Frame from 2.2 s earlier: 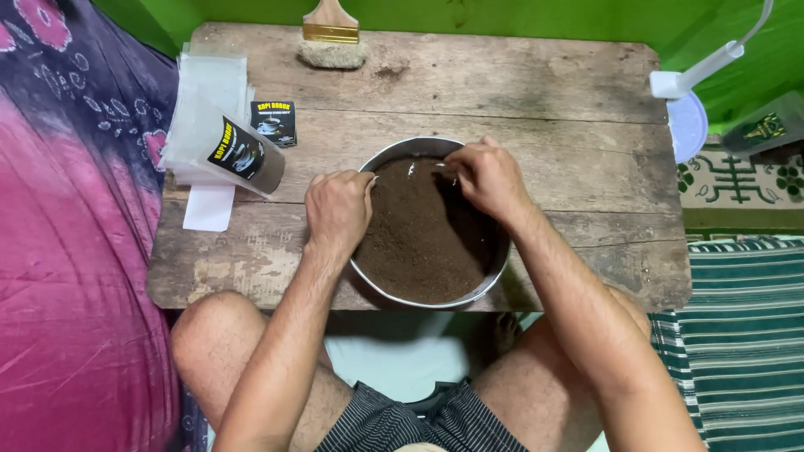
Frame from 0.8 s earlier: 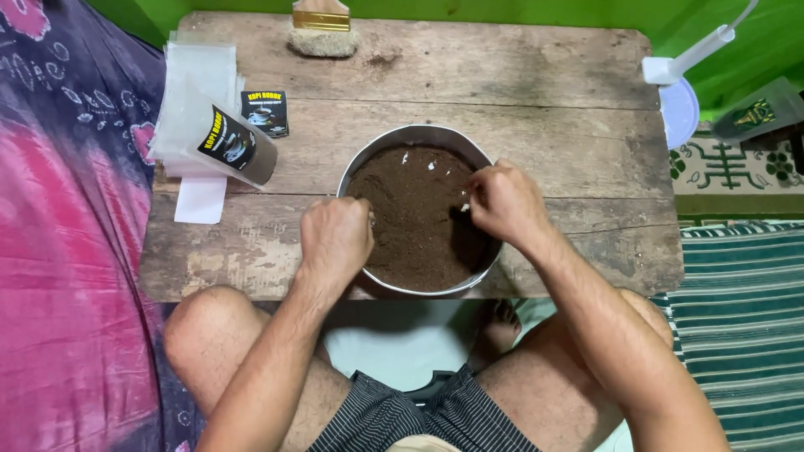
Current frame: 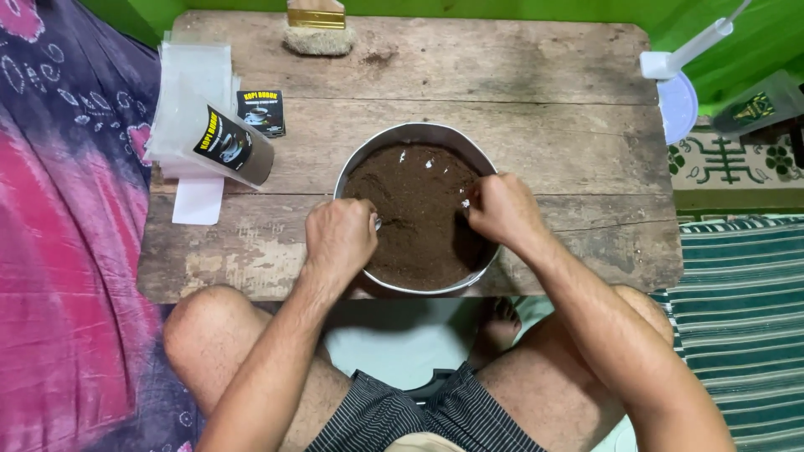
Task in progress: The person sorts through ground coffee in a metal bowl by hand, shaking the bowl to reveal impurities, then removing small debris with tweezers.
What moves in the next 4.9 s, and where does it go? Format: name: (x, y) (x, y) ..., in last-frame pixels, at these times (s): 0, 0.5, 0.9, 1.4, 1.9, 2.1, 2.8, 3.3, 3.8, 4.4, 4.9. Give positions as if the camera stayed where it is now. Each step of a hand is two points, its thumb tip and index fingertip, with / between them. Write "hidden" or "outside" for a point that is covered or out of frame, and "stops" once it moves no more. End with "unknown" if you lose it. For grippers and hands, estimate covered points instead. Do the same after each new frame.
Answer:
small metal spoon: (377, 223) (390, 215) (390, 212) (389, 197) (408, 209) (380, 204) (376, 213) (388, 223) (367, 209) (374, 213) (388, 229)
small metal spoon: (467, 202) (444, 212) (437, 209) (452, 186) (452, 175) (430, 207) (448, 218) (441, 212) (436, 197) (450, 214) (445, 221)
left hand: (368, 219)/(367, 220) (385, 219)/(385, 219) (387, 216)/(388, 214) (387, 202)/(389, 197) (399, 210)/(401, 205) (372, 204)/(371, 202) (368, 211)/(368, 210) (382, 226)/(383, 225) (355, 209)/(359, 206) (365, 209)/(365, 208) (382, 229)/(385, 231)
right hand: (475, 207)/(476, 207) (445, 215)/(443, 214) (440, 214)/(435, 211) (462, 187)/(456, 183) (469, 179)/(463, 176) (439, 209)/(435, 206) (454, 223)/(452, 224) (447, 210)/(443, 208) (458, 199)/(452, 197) (461, 215)/(457, 215) (452, 219)/(449, 218)

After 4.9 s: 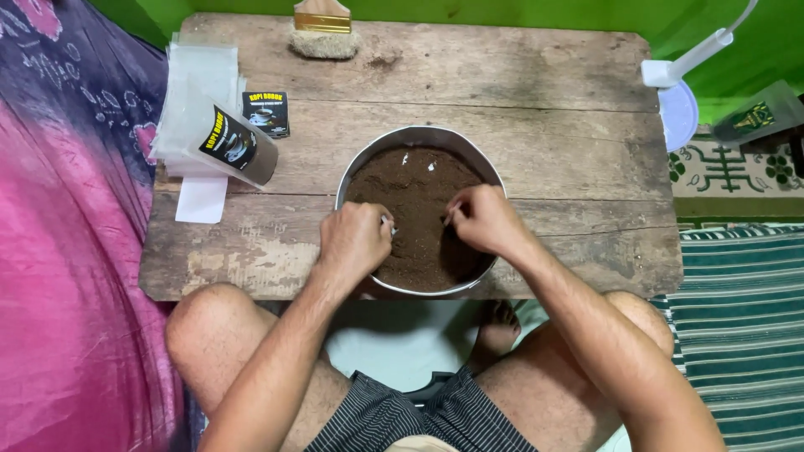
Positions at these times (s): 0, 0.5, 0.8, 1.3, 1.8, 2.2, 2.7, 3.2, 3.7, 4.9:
small metal spoon: (391, 227) (373, 233) (391, 242) (385, 250) (412, 276) (412, 229) (410, 233) (402, 230) (398, 221) (404, 244)
small metal spoon: (447, 220) (460, 229) (467, 234) (453, 251) (437, 270) (440, 275) (444, 267) (426, 243) (425, 231) (432, 195)
left hand: (385, 227)/(387, 229) (367, 229)/(364, 233) (384, 235)/(384, 240) (378, 243)/(380, 247) (404, 272)/(405, 269) (405, 237)/(399, 235) (406, 239)/(398, 237) (400, 235)/(390, 237) (399, 224)/(390, 224) (396, 242)/(394, 240)
right hand: (454, 218)/(451, 217) (486, 214)/(487, 215) (474, 224)/(475, 225) (465, 236)/(467, 238) (440, 268)/(440, 267) (451, 277)/(453, 275) (446, 263)/(451, 261) (434, 239)/(440, 237) (433, 226)/(438, 225) (445, 202)/(445, 198)

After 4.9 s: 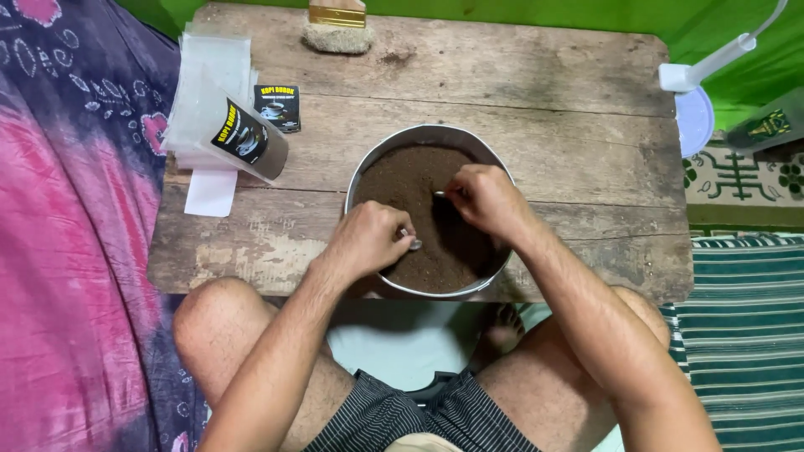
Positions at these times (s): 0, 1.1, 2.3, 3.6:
small metal spoon: (412, 241) hidden hidden (403, 262)
small metal spoon: (442, 193) (464, 266) (441, 277) (431, 242)
left hand: (404, 239)/(403, 237) (416, 238)/(412, 240) (403, 239)/(396, 239) (393, 254)/(396, 256)
right hand: (455, 200)/(455, 196) (468, 262)/(466, 263) (449, 272)/(447, 272) (447, 237)/(441, 239)

